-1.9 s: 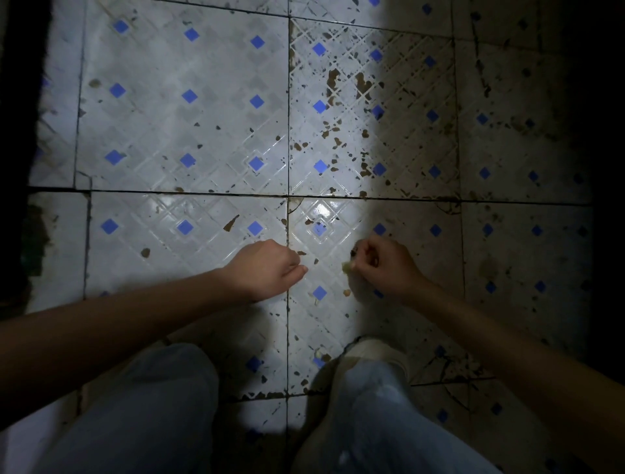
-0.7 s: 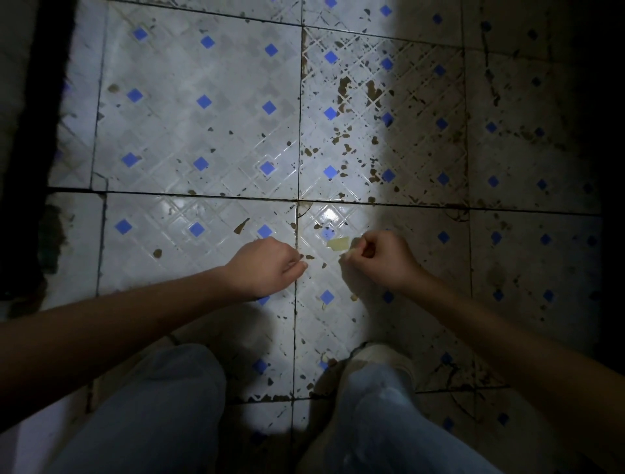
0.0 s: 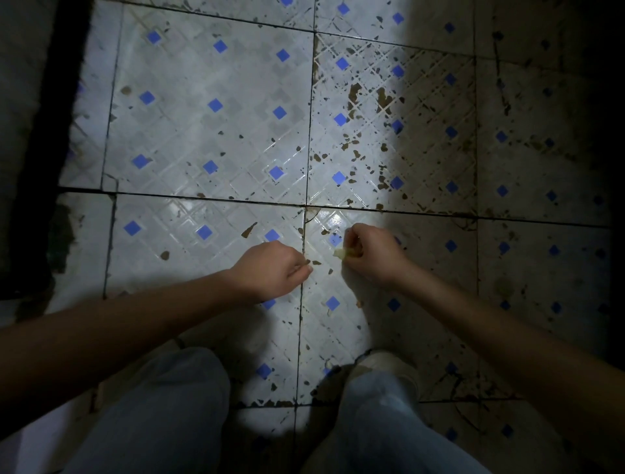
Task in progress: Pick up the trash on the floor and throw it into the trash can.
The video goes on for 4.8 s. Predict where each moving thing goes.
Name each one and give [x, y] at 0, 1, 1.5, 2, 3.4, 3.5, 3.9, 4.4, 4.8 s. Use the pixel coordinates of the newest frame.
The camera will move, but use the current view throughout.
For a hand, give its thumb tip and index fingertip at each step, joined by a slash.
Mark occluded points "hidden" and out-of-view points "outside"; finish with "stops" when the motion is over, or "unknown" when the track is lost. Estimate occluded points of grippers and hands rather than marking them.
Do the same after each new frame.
pale yellow vegetable scrap: [341, 253] [345, 251] [340, 232] [332, 178] hidden hidden hidden hidden hidden
left hand: [315, 262]/[292, 277] [311, 241]/[289, 259] [306, 217]/[281, 233] [289, 140]/[249, 157] unknown
right hand: [349, 253]/[347, 248] [346, 254]/[354, 266] [344, 238]/[346, 245] [328, 182]/[348, 185] unknown

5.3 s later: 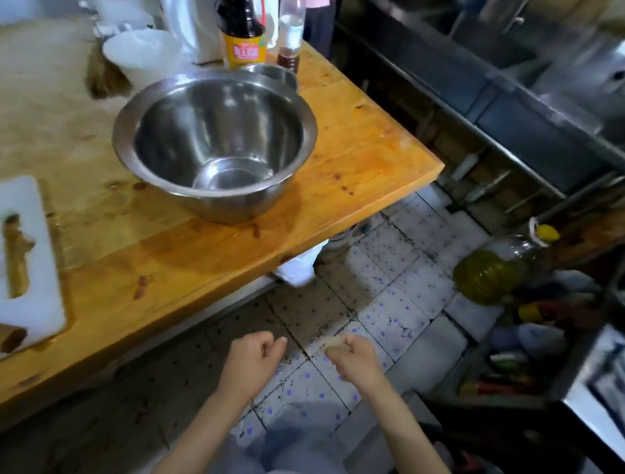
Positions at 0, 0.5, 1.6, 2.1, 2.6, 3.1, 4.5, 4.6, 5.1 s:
pale yellow vegetable scrap: [335, 342] [407, 310] [507, 207] [496, 158] [470, 128] [435, 118] [375, 165] hidden hidden
left hand: [283, 337]/[265, 359] [363, 286]/[344, 288] [479, 190]/[464, 190] [483, 144]/[473, 150] [455, 120]/[456, 123] [418, 115]/[421, 118] [371, 171]/[377, 174] [371, 171]/[377, 174] [369, 169]/[375, 169]
right hand: [328, 355]/[340, 353] [399, 315]/[402, 312] [498, 213]/[511, 211] [492, 166]/[499, 163] [469, 134]/[471, 132] [433, 123]/[437, 119] [380, 165]/[375, 168] [380, 164]/[375, 167] [383, 164]/[379, 161]

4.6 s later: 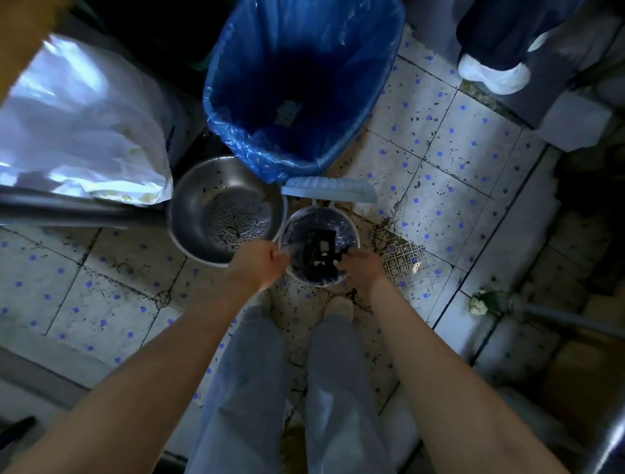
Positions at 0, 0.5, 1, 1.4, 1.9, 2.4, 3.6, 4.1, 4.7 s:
left hand: [286, 253]/[274, 269] [304, 244]/[291, 260] [310, 262]/[306, 245] [294, 256]/[304, 259] [306, 260]/[309, 246] [307, 268]/[305, 260] [213, 438]/[186, 388] outside outside
right hand: [338, 265]/[344, 255] [353, 270]/[350, 261] [360, 272]/[358, 266] [353, 271]/[352, 266] [349, 272]/[349, 266] [349, 277]/[349, 269] [303, 379]/[283, 358] outside outside

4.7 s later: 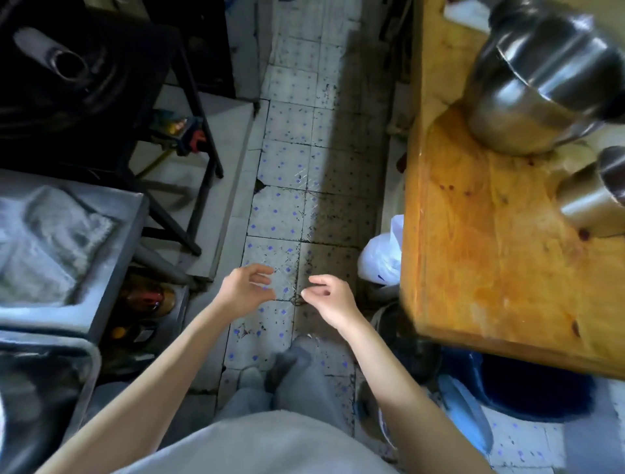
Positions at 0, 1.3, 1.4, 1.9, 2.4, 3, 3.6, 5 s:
left hand: [274, 293]/[274, 273] [289, 86]/[288, 77] [293, 75]/[292, 66] [295, 35]/[294, 32] [299, 20]/[300, 12] [294, 89]/[293, 86] [293, 124]/[294, 122] [295, 130]/[295, 128]
right hand: [301, 291]/[306, 280] [321, 98]/[325, 98] [324, 87]/[329, 86] [327, 44]/[334, 38] [321, 32]/[327, 33] [317, 99]/[318, 100] [316, 136]/[314, 134] [313, 141]/[310, 139]

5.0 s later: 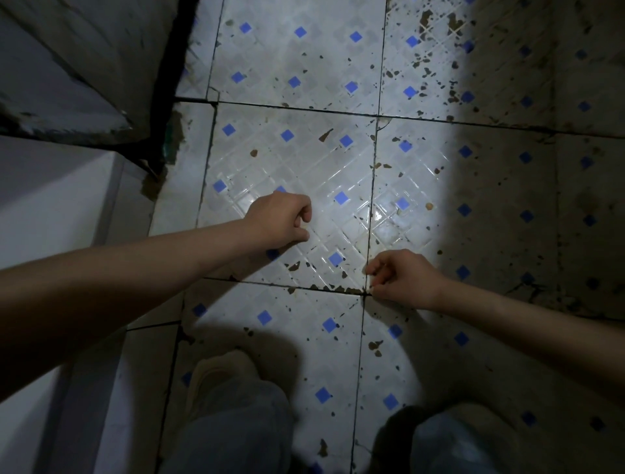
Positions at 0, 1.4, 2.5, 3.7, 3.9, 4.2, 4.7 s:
left hand: [307, 231]/[305, 220] [305, 289]/[304, 281] [333, 240]/[321, 256] [379, 244]/[359, 249] [387, 256]/[379, 252] [404, 260]/[402, 246] [407, 263]/[406, 249]
right hand: [374, 287]/[362, 272] [358, 297]/[348, 284] [399, 254]/[396, 246] [454, 202]/[437, 203] [438, 205]/[437, 202] [423, 210]/[428, 204] [437, 209]/[438, 214]

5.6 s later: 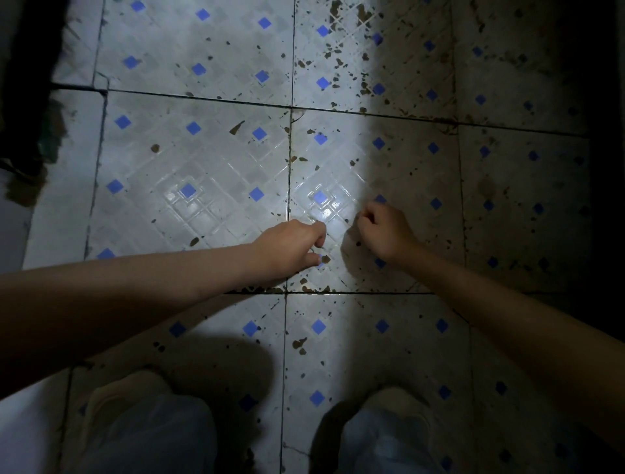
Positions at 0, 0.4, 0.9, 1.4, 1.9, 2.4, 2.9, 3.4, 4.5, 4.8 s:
left hand: [322, 254]/[318, 240] [318, 248]/[308, 244] [303, 248]/[301, 252] [285, 252]/[280, 273] [292, 261]/[291, 254] [305, 247]/[303, 245] [288, 243]/[290, 243] [306, 258]/[286, 275] [321, 240]/[321, 254] [320, 234]/[314, 243]
right hand: [364, 217]/[368, 228] [356, 218]/[365, 240] [368, 243]/[358, 247] [352, 273]/[350, 276] [339, 292]/[341, 288] [333, 285]/[339, 272] [334, 285]/[341, 269] [342, 301]/[342, 289] [372, 277]/[357, 280] [360, 272]/[358, 267]

